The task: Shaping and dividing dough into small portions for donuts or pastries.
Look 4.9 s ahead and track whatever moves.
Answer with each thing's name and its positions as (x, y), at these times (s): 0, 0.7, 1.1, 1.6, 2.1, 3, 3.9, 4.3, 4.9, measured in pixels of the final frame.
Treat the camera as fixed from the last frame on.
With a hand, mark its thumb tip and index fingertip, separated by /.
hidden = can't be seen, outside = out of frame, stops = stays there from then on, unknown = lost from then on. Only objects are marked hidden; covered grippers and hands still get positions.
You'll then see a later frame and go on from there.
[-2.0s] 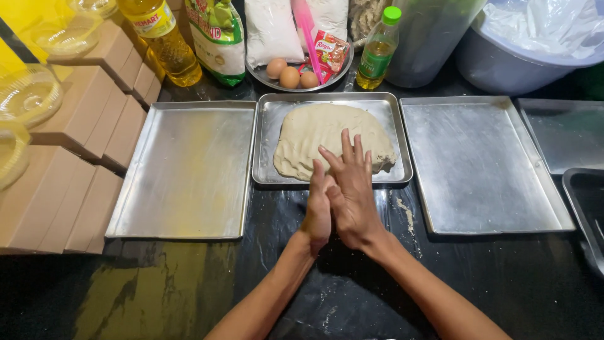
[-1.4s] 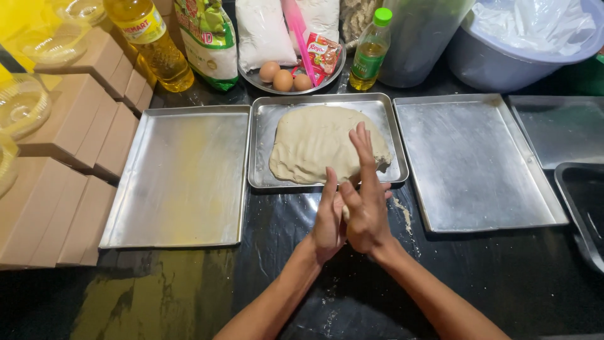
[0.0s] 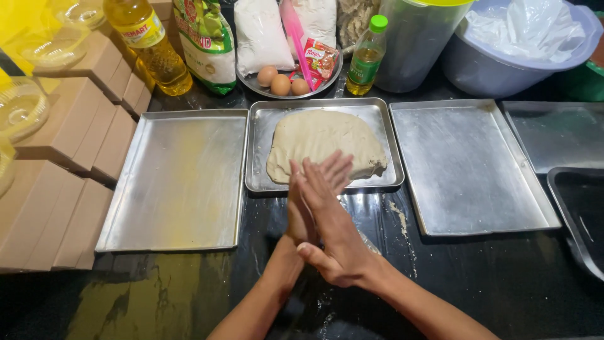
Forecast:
small dough ball: hidden hidden (328, 201) (360, 196) (341, 187) (345, 192) stops
left hand: (289, 163)/(339, 150) (308, 170)/(349, 160) (291, 166)/(329, 140) (363, 199)/(375, 185) (342, 176)/(340, 155) (346, 181)/(334, 152) (347, 183)/(335, 155) (358, 196)/(340, 159) (348, 187)/(337, 153)
right hand: (300, 243)/(302, 174) (319, 226)/(322, 164) (322, 200)/(331, 150) (377, 163)/(379, 131) (335, 202)/(333, 170) (332, 205)/(328, 170) (333, 204)/(336, 182) (336, 201)/(339, 181) (333, 203)/(329, 176)

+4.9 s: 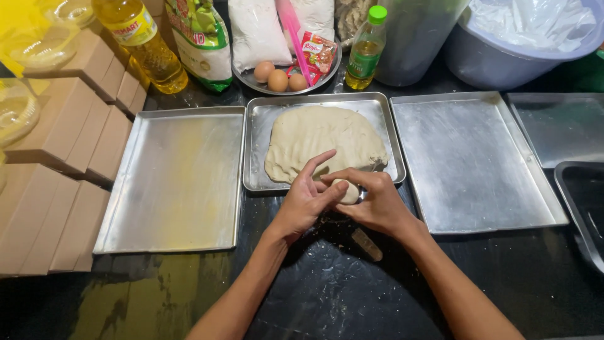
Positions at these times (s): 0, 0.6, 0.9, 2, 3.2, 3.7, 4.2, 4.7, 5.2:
left hand: (345, 187)/(334, 151) (352, 202)/(335, 155) (352, 203)/(333, 152) (350, 199)/(332, 149) (344, 191)/(333, 153) (341, 187)/(333, 157) (356, 207)/(337, 159) (355, 208)/(335, 153) (343, 185)/(332, 155)
right hand: (330, 203)/(325, 176) (333, 201)/(331, 179) (331, 207)/(323, 176) (329, 213)/(321, 191) (329, 208)/(324, 182) (325, 212)/(323, 190) (330, 209)/(331, 191) (332, 207)/(328, 188) (329, 207)/(327, 186)

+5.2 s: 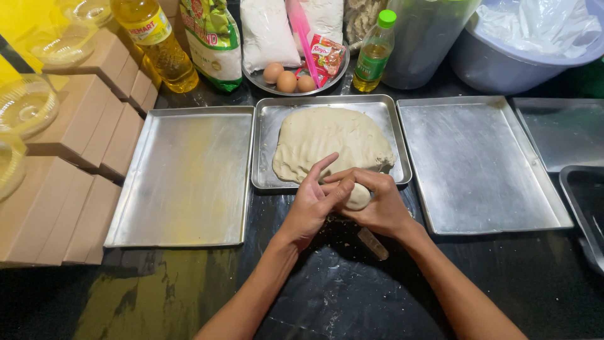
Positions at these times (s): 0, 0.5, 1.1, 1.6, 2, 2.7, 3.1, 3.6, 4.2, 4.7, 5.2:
small dough ball: (357, 196) (355, 195) (348, 185) (343, 178) (341, 178) (343, 180) (346, 185) (353, 193) (350, 194) (345, 191) (337, 180)
left hand: (349, 185)/(337, 156) (346, 184)/(337, 160) (333, 173)/(333, 153) (334, 174)/(328, 149) (333, 173)/(326, 148) (333, 174)/(326, 148) (338, 179)/(326, 150) (355, 199)/(333, 149) (345, 185)/(330, 152) (346, 189)/(329, 152) (339, 184)/(325, 146)
right hand: (334, 207)/(332, 186) (334, 206)/(329, 181) (335, 197)/(334, 166) (349, 176)/(333, 160) (350, 179)/(332, 158) (339, 199)/(331, 159) (337, 205)/(331, 166) (337, 208)/(330, 178) (332, 209)/(328, 177) (334, 205)/(329, 175) (356, 182)/(335, 159)

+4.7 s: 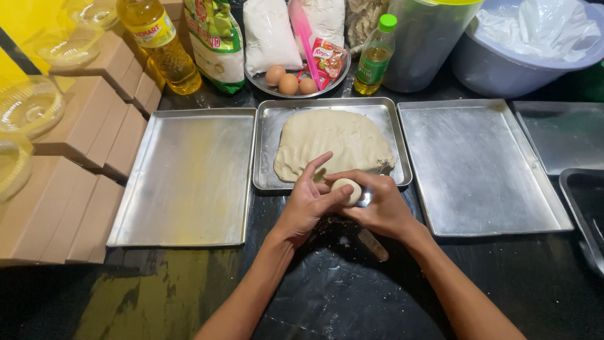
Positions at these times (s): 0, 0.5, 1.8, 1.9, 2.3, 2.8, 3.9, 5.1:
small dough ball: (346, 192) (338, 181) (341, 186) (345, 190) (350, 193) (346, 194) (349, 191) (358, 191)
left hand: (347, 190)/(331, 154) (340, 185)/(326, 147) (346, 192)/(329, 151) (349, 197)/(333, 153) (354, 199)/(337, 155) (352, 201)/(334, 152) (349, 192)/(335, 155) (333, 180)/(335, 173)
right hand: (335, 206)/(330, 176) (357, 183)/(336, 161) (348, 211)/(335, 166) (346, 215)/(331, 170) (336, 207)/(340, 182) (339, 214)/(327, 174) (338, 212)/(330, 176) (359, 191)/(356, 175)

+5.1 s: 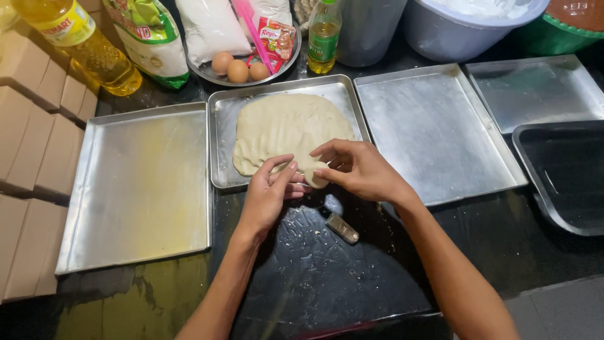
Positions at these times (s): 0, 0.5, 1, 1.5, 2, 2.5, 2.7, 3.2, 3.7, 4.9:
small dough ball: (317, 175) (312, 192) (312, 191) (313, 189) (315, 189) (315, 189) (314, 188) stops
small clear plastic tube cutter: (343, 229) (343, 229) (343, 229) (342, 209) (319, 177) (320, 178) (318, 178) (316, 180) (313, 173) (316, 181)
left hand: (292, 166)/(295, 158) (295, 179)/(291, 176) (312, 205)/(298, 183) (312, 203)/(299, 191) (315, 201)/(303, 192) (313, 203)/(294, 198) (313, 201)/(302, 191) (309, 199)/(300, 191) (301, 171)/(301, 164) (292, 169)/(293, 164)
right hand: (318, 174)/(314, 158) (311, 189)/(314, 179) (326, 190)/(332, 181) (333, 209)/(334, 193) (327, 176)/(324, 158) (323, 181)/(320, 163) (323, 181)/(318, 165) (321, 183)/(315, 168) (319, 186)/(313, 171) (317, 188)/(312, 175)

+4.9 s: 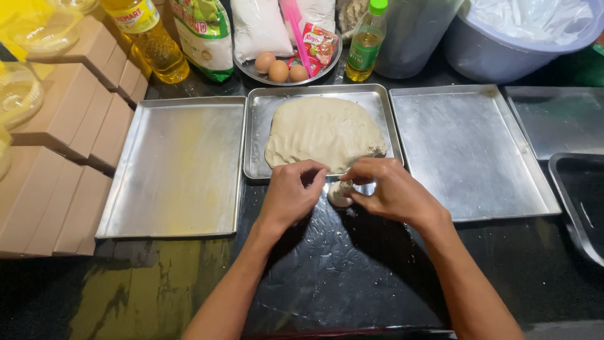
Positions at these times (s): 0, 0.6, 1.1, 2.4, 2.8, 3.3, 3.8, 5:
small clear plastic tube cutter: (346, 187) (349, 183) (347, 187) (346, 187) (348, 184) (348, 187) (349, 184) (358, 167)
left hand: (325, 172)/(325, 168) (332, 211)/(324, 199) (333, 210)/(330, 198) (332, 210)/(331, 194) (333, 210)/(332, 192) (333, 210)/(330, 194) (332, 210)/(329, 192) (337, 214)/(337, 196)
right hand: (347, 194)/(344, 180) (345, 189)/(349, 179) (346, 195)/(336, 180) (346, 195)/(337, 183) (340, 190)/(351, 180) (351, 194)/(339, 181) (352, 191)/(344, 177) (363, 164)/(363, 150)

